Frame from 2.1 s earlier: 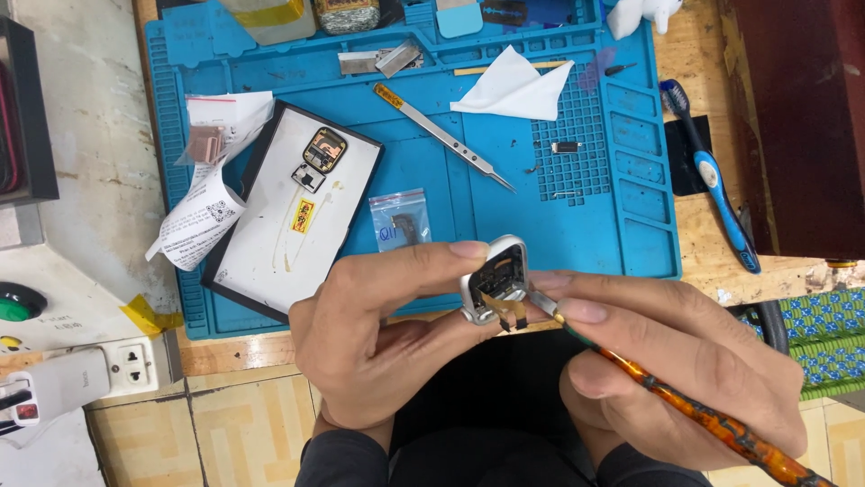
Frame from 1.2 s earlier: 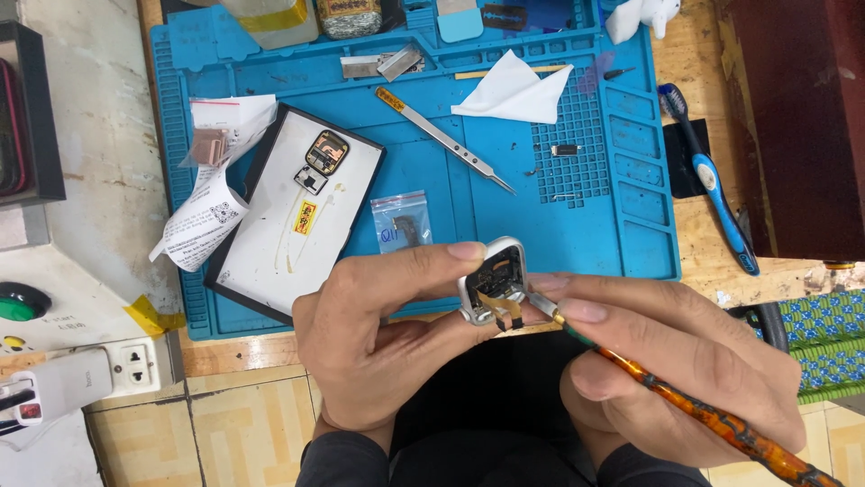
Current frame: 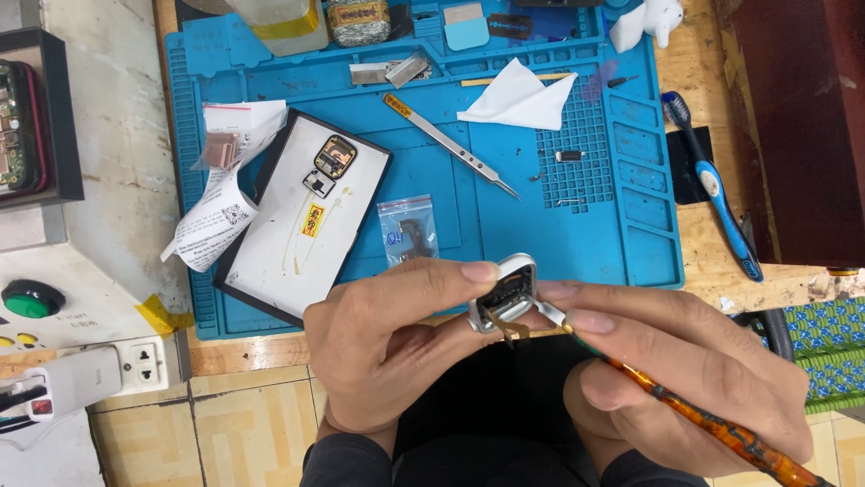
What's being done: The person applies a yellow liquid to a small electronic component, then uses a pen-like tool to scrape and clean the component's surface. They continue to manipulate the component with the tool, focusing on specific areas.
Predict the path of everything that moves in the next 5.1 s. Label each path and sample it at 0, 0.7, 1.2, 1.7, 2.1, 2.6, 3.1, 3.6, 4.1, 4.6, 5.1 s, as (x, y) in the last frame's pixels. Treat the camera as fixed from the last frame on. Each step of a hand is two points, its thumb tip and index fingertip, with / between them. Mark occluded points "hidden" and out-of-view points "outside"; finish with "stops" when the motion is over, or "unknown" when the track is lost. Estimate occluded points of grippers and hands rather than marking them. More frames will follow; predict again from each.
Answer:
silver smartwatch casing: (504, 294) (503, 312) (509, 339) (509, 330) (512, 321) (514, 325) (510, 309) (504, 302) (497, 315) (496, 314) (499, 307)
orange-handled scraper knife: (683, 403) (694, 415) (696, 444) (670, 437) (655, 433) (653, 429) (642, 428) (646, 438) (687, 420) (693, 411) (698, 402)
left hand: (519, 323)/(466, 267) (500, 343)/(457, 277) (495, 357)/(484, 292) (496, 345)/(493, 283) (504, 353)/(496, 275) (508, 348)/(502, 278) (508, 324)/(492, 266) (513, 343)/(482, 249) (511, 358)/(478, 255) (506, 358)/(476, 255) (506, 345)/(472, 258)
right hand: (585, 392)/(577, 316) (625, 406)/(585, 354) (598, 425)/(587, 391) (567, 406)/(567, 369) (563, 402)/(559, 376) (559, 395)/(553, 363) (547, 396)/(539, 359) (545, 403)/(538, 353) (639, 417)/(609, 362) (645, 420)/(601, 351) (656, 410)/(612, 349)

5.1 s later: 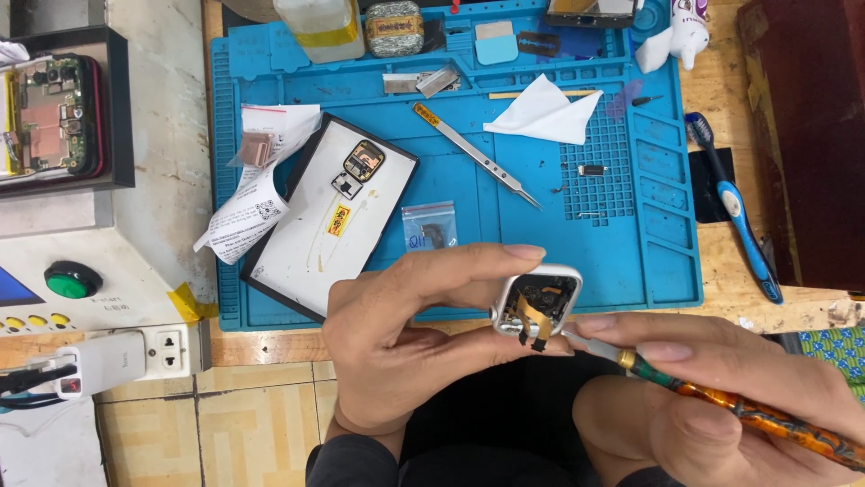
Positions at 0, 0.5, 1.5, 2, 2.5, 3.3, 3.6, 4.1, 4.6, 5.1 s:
silver smartwatch casing: (538, 300) (528, 281) (538, 275) (540, 278) (543, 276) (535, 281) (534, 282) (532, 282) (530, 288) (543, 295)
orange-handled scraper knife: (730, 403) (704, 389) (707, 391) (714, 383) (706, 387) (715, 388) (716, 390) (718, 396) (742, 362) (676, 244)
left hand: (542, 338)/(516, 251) (528, 311)/(503, 243) (551, 302)/(535, 239) (556, 311)/(531, 240) (546, 295)/(541, 240) (546, 308)/(520, 242) (551, 311)/(521, 240) (556, 308)/(520, 242) (563, 320)/(543, 243) (573, 312)/(541, 242)
right hand: (688, 409)/(643, 349) (628, 367)/(612, 327) (612, 359)/(607, 304) (623, 363)/(608, 307) (605, 355)/(600, 302) (627, 368)/(613, 311) (629, 373)/(613, 309) (621, 371)/(620, 313) (722, 324)/(677, 304) (642, 289)/(634, 313)

